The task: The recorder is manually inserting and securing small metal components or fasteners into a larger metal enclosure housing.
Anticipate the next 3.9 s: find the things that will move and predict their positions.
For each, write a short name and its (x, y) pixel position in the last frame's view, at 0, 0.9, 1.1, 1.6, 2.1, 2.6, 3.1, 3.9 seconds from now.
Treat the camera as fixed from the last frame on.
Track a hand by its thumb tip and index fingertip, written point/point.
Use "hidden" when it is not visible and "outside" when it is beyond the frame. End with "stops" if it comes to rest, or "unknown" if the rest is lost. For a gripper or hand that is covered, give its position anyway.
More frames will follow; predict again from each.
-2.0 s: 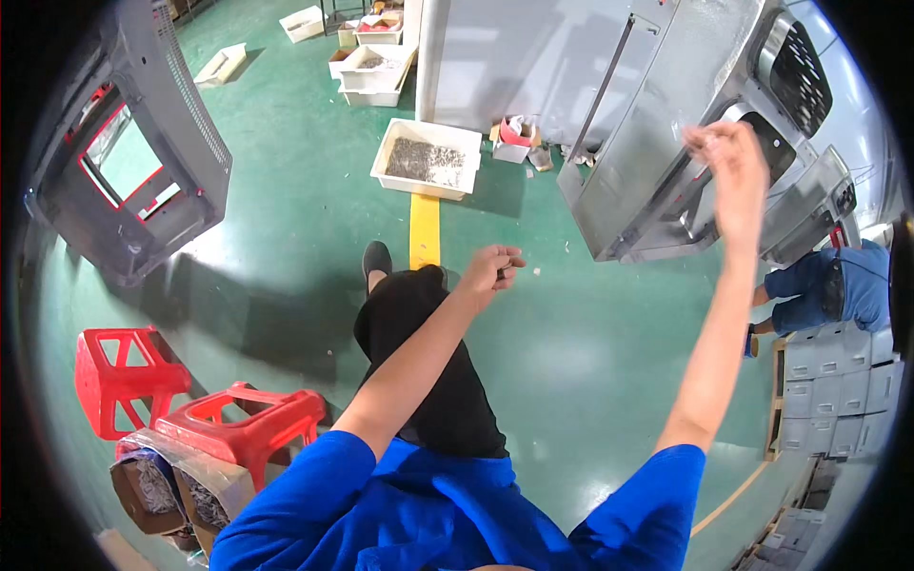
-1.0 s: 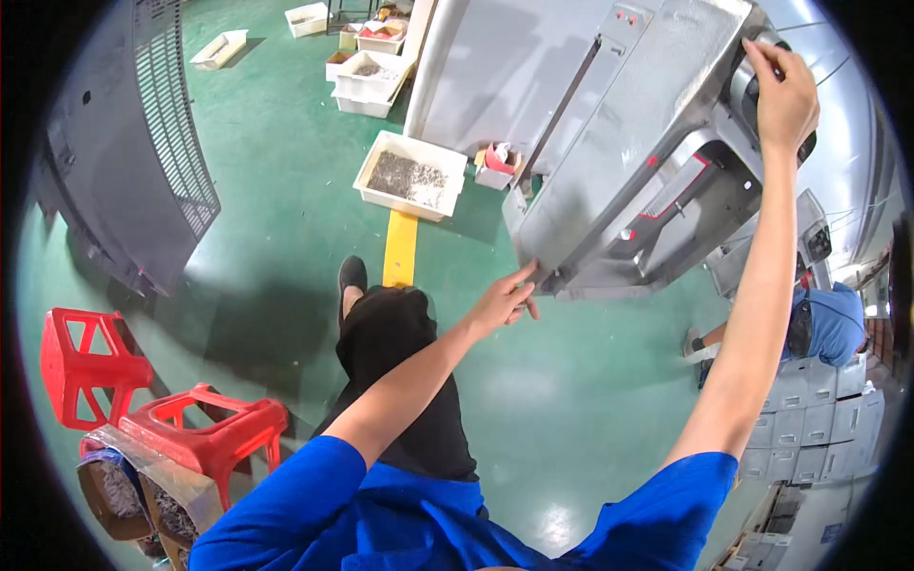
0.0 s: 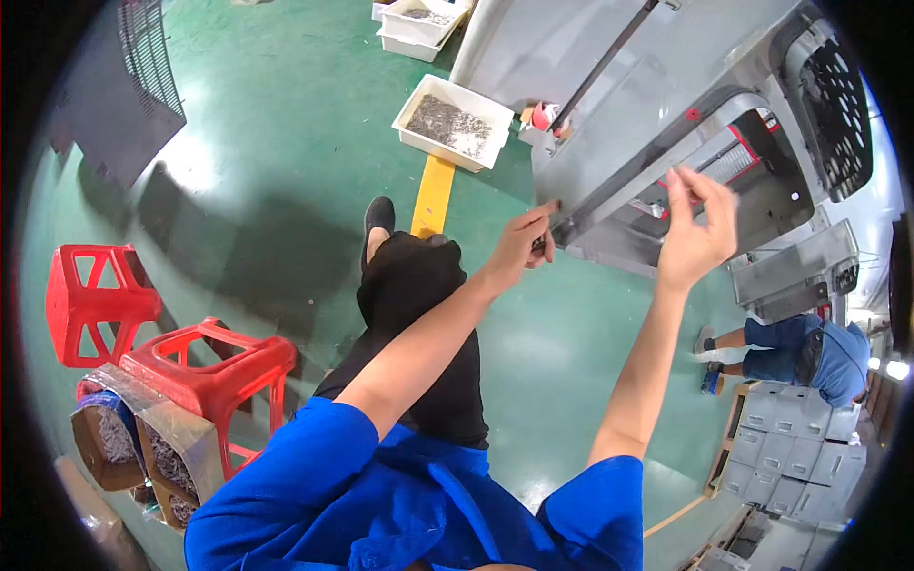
gray metal housing with red-edged window: (693, 143) (696, 135) (697, 127) (636, 77) (610, 67) (597, 87) (555, 94) (522, 79)
handful of small metal fasteners: (538, 246) (545, 230) (518, 232) hidden hidden hidden hidden hidden
left hand: (545, 216)/(559, 205) (530, 199)/(551, 185) (511, 189)/(536, 173) (485, 167)/(506, 147) (468, 182)/(491, 156) (408, 186)/(425, 182) (414, 167)/(429, 162) (411, 130)/(414, 134)
right hand: (666, 179)/(675, 171) (534, 226)/(540, 208) (520, 227)/(524, 204) (590, 145)/(594, 128) (735, 22)/(741, 13) (746, 24)/(757, 32) (755, 30)/(767, 38) outside

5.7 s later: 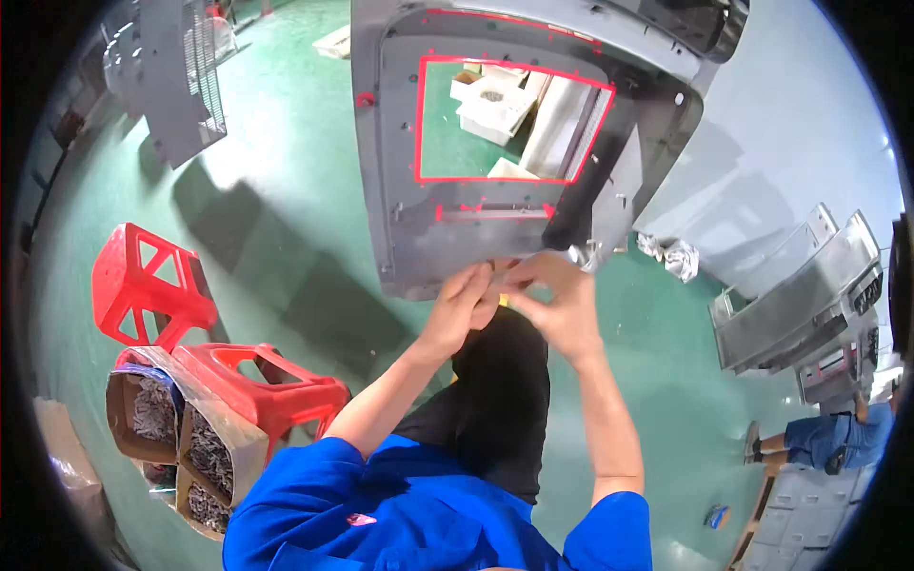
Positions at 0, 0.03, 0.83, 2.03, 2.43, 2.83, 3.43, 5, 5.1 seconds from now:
gray metal housing with red-edged window: (514, 136) (506, 129) (470, 130) (440, 88) (436, 91) (384, 76) (346, 73) (303, 74) (303, 74)
handful of small metal fasteners: (493, 290) (482, 285) (488, 253) (447, 271) (438, 270) hidden hidden (602, 317) (579, 314)
left hand: (485, 267)/(511, 265) (484, 257)/(508, 256) (491, 246)/(498, 246) (466, 281)/(476, 267) (447, 268)/(464, 259) (442, 263)/(458, 256) (431, 248)/(442, 246) (619, 291)/(631, 302) (588, 293)/(596, 294)
right hand: (513, 293)/(515, 279) (533, 266)/(535, 254) (650, 34)/(661, 31) (556, 236)/(571, 227) (602, 135)/(611, 131) (571, 109)/(575, 103) (534, 78)/(540, 80) (746, 266)/(747, 255) (812, 216)/(814, 208)

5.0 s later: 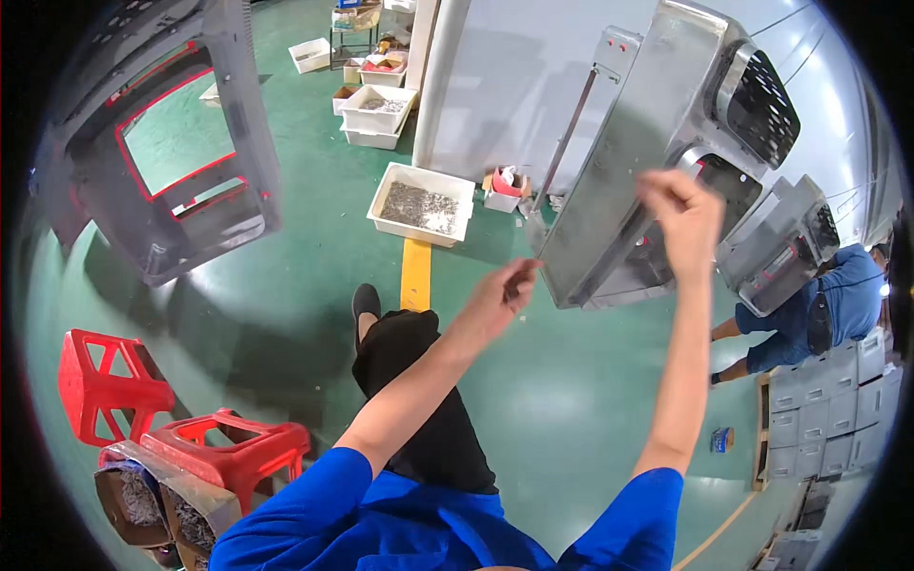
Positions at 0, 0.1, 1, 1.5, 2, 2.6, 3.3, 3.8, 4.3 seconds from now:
gray metal housing with red-edged window: (664, 164) (664, 164) (609, 177) (621, 187) (574, 179) (556, 175) (557, 164) (521, 132) (538, 113)
handful of small metal fasteners: (511, 290) (493, 293) (523, 292) (492, 280) (459, 267) (467, 272) (464, 276) (437, 297) (480, 267)
left hand: (521, 259)/(538, 266) (495, 269)/(506, 269) (522, 280)/(525, 265) (477, 272)/(480, 254) (456, 261)/(456, 242) (463, 263)/(467, 248) (459, 267)/(464, 255) (437, 287)/(446, 262) (478, 252)/(492, 227)
right hand: (644, 193)/(643, 181) (707, 119)/(708, 111) (681, 65)/(683, 56) (487, 277)/(484, 273) (498, 271)/(501, 263) (497, 264)/(493, 259) (493, 270)/(491, 265) (450, 304)/(454, 296) (491, 270)/(495, 262)

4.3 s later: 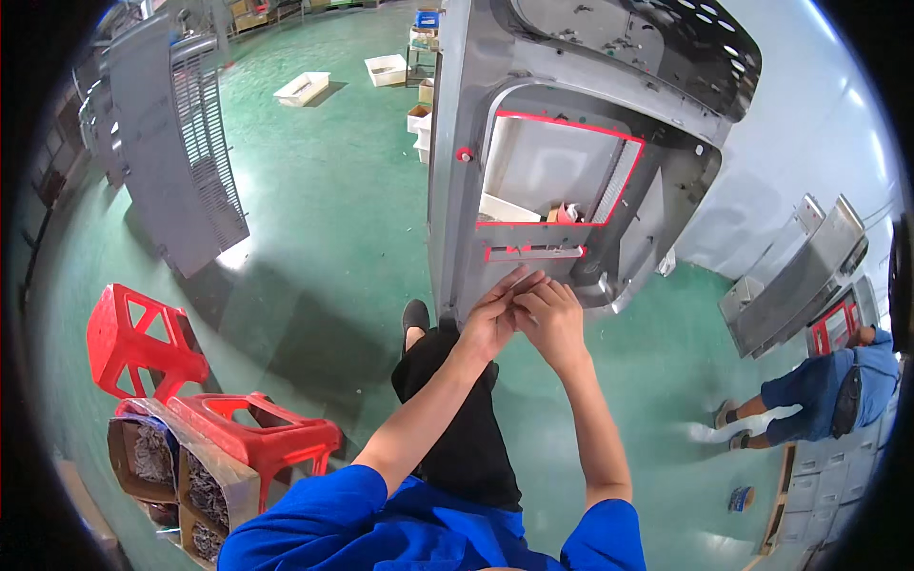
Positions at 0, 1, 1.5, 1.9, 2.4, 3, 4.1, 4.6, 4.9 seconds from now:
gray metal housing with red-edged window: (571, 164) (527, 202) (529, 189) (492, 172) (435, 163) (417, 189) (386, 213) (297, 200) (266, 211)
handful of small metal fasteners: (510, 305) (514, 309) (488, 300) (495, 301) (488, 299) (468, 297) (471, 368) hidden hidden
left hand: (510, 291)/(526, 268) (516, 295)/(527, 292) (489, 276)/(504, 273) (489, 277)/(506, 268) (486, 286)/(494, 273) (461, 279)/(475, 272) (471, 363)/(487, 354) (333, 257)/(343, 251) (297, 268)/(306, 262)
right hand: (519, 310)/(523, 303) (536, 64)/(547, 60) (499, 261)/(505, 251) (518, 270)/(517, 260) (560, 72)/(558, 63) (537, 64)/(546, 48) (488, 299)/(486, 287) (494, 326)/(491, 316) (389, 350)/(386, 338)

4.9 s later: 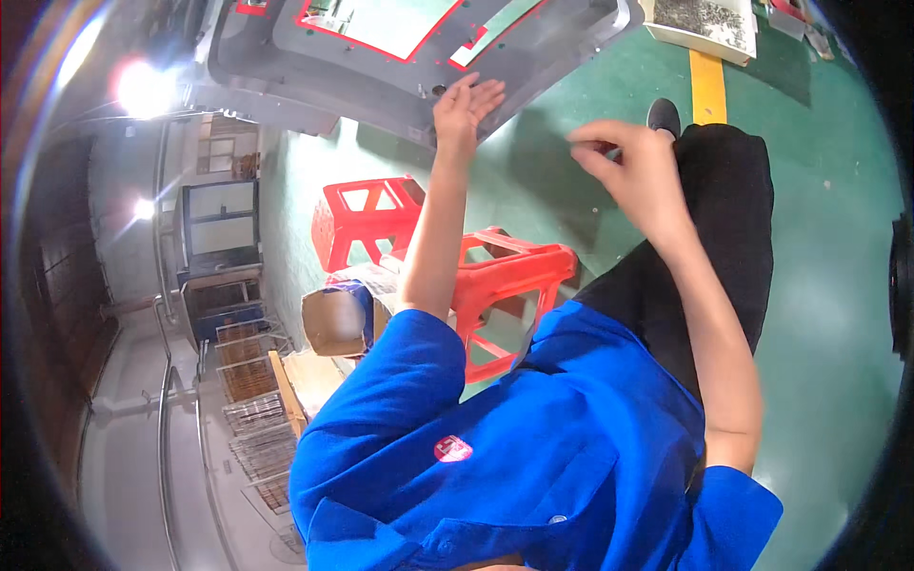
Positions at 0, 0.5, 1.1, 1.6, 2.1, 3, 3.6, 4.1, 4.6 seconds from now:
gray metal housing with red-edged window: (400, 43) (420, 32) (419, 10) (387, 40) (356, 52) (353, 29) (291, 113) stops
left hand: (463, 81)/(476, 72) (504, 83)/(515, 73) (550, 52)/(572, 48) (521, 70)/(543, 63) (483, 80)/(502, 72) (476, 83)/(495, 75) (411, 178)/(412, 160) (318, 314)/(326, 300) (336, 351)/(345, 341)
right hand: (586, 148)/(581, 132) (513, 90)/(510, 88) (607, 104)/(609, 102) (562, 132)/(566, 125) (531, 123)/(534, 117) (532, 124)/(535, 114) (580, 136)/(584, 140) (578, 150)/(580, 151) (587, 152)/(589, 151)

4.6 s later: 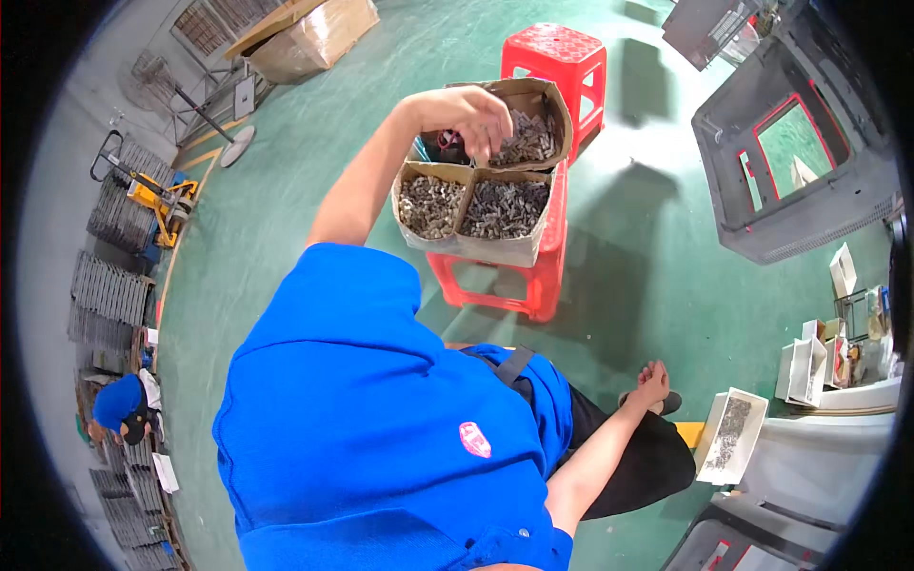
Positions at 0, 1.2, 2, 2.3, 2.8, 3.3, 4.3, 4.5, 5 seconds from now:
gray metal housing with red-edged window: (743, 542) (743, 542) outside (789, 559) (833, 500) (832, 491) (822, 502) (819, 501) (833, 459)
handful of small metal fasteners: hidden hidden (732, 482) (737, 492) (754, 462) (752, 456) (747, 458) (746, 459) (754, 419)
small gray fastener pin: hidden hidden hidden hidden hidden hidden hidden (805, 483) (833, 437)
left hand: (495, 134)/(508, 145) (579, 203)/(560, 217) (756, 470)/(735, 479) (769, 472)/(750, 488) (773, 444)/(765, 462) (768, 445)/(771, 454) (763, 439)/(767, 469) (765, 433)/(764, 461) (771, 396)/(775, 419)
right hand: (659, 362)/(658, 360) (706, 381)/(705, 382) (749, 486)/(751, 483) (756, 492)/(761, 488) unknown

